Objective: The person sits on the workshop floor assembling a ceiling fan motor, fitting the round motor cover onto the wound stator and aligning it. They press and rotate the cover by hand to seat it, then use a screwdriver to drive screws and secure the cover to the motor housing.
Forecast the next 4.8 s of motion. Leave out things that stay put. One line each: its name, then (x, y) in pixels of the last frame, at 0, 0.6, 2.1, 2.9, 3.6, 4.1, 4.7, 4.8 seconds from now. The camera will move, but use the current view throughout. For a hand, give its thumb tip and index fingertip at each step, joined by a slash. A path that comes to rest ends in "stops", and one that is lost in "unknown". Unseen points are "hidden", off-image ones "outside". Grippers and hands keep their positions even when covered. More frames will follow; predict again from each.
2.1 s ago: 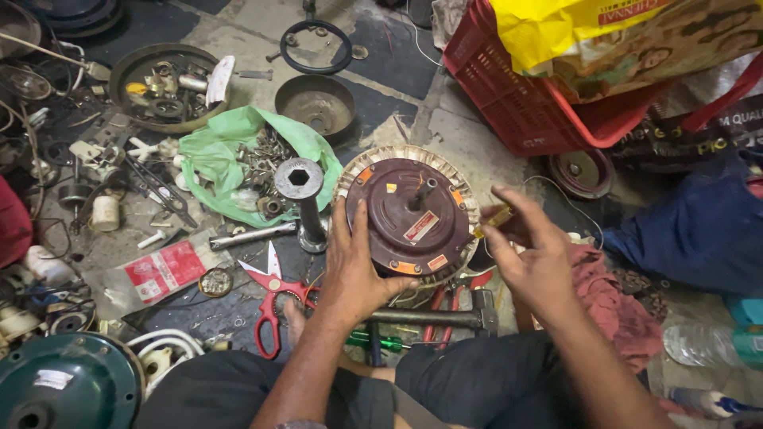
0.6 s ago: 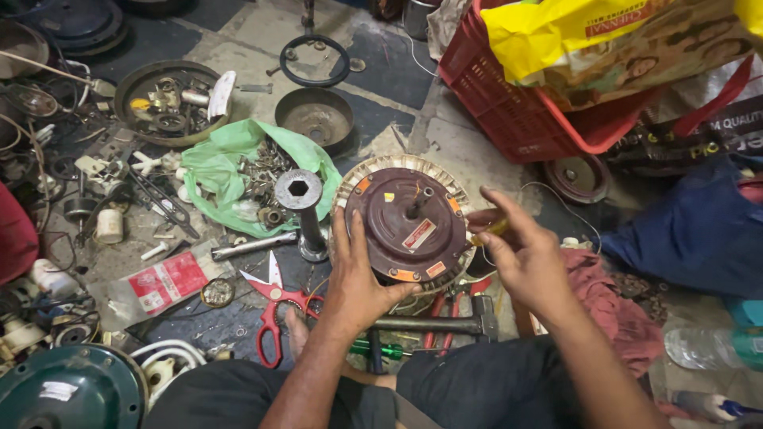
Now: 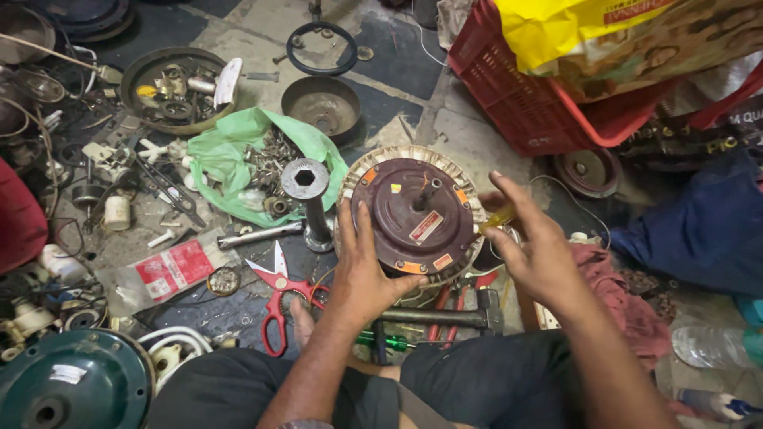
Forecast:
yellow-handled screwdriver: (495, 220) (497, 224) (507, 221) (501, 221) (563, 229) (514, 239) (508, 201) (509, 201)
left hand: (422, 283)/(356, 200) (424, 282)/(356, 201) (424, 280)/(355, 202) (424, 278)/(356, 203) (374, 221)/(352, 186) (387, 179)/(387, 188) (358, 215)/(341, 189) (358, 216)/(341, 190)
right hand: (491, 229)/(497, 185) (488, 230)/(494, 197) (490, 225)/(513, 191) (491, 229)/(506, 199) (541, 228)/(564, 200) (504, 234)/(523, 204) (509, 198)/(537, 162) (507, 198)/(534, 163)

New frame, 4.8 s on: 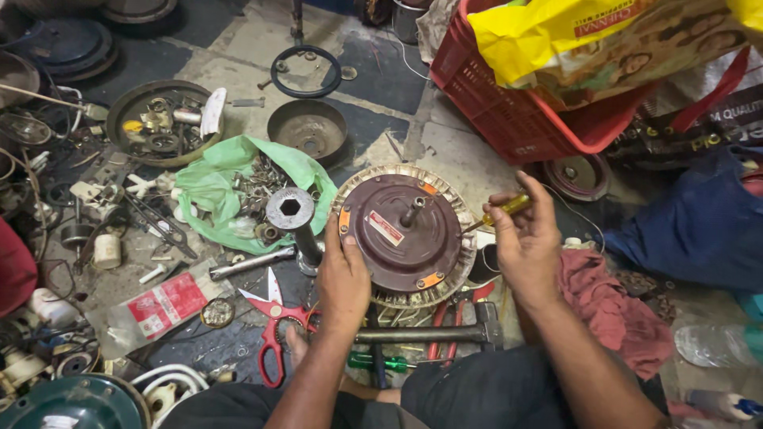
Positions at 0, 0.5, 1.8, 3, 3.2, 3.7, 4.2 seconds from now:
yellow-handled screwdriver: (498, 214) (493, 211) (490, 220) (483, 212) (492, 210) (520, 239) (491, 232)
left hand: (349, 239)/(330, 213) (351, 239)/(331, 213) (355, 237)/(333, 213) (369, 231)/(339, 209) stops
right hand: (496, 212)/(520, 176) (481, 208)/(503, 177) (494, 233)/(495, 213) (502, 215)/(502, 207) (488, 217)/(491, 203) (517, 250)/(510, 228) (502, 240)/(492, 229)

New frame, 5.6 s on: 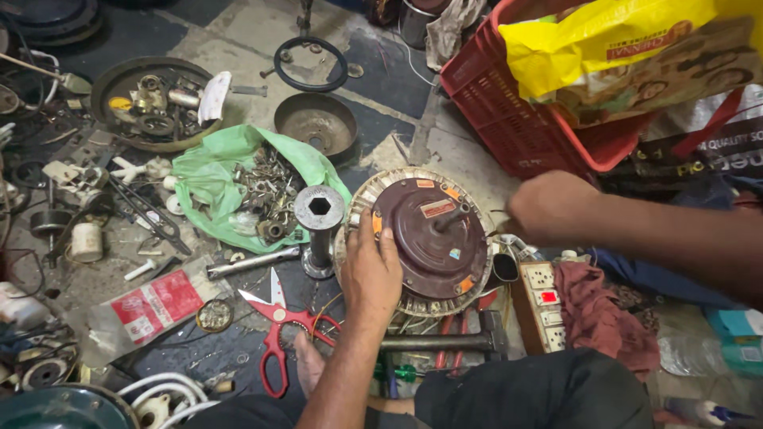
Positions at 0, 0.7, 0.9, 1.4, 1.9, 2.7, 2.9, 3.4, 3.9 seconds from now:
fan motor with round maroon cover: (424, 238) (424, 239) (425, 238) (424, 240) (424, 240) (423, 243) (424, 240) (431, 238) (408, 236)
yellow-handled screwdriver: (501, 230) (502, 229) (499, 232) (500, 236) (492, 221) (426, 350) hidden hidden hidden
green-handled screwdriver: (399, 372) (399, 372) (399, 372) (399, 372) (399, 372) (399, 372) (399, 372) (365, 364) (397, 356)
metal hammer: (451, 342) (451, 342) (451, 342) (451, 342) (451, 342) (451, 342) (451, 342) (451, 342) (474, 337)
left hand: (387, 233)/(364, 208) (388, 233)/(362, 207) (388, 234)/(364, 209) (388, 234)/(364, 210) (398, 236)/(374, 205) (435, 216)/(442, 196) (437, 216)/(436, 198) (403, 236)/(378, 226) (361, 214)/(345, 198)
right hand: (507, 229)/(527, 222) (512, 236)/(513, 221) (514, 232)/(529, 223) (511, 230)/(530, 225) (521, 232)/(515, 220) (437, 360)/(435, 347) (430, 367)/(429, 353) (384, 363)/(376, 358) (415, 367)/(401, 348)

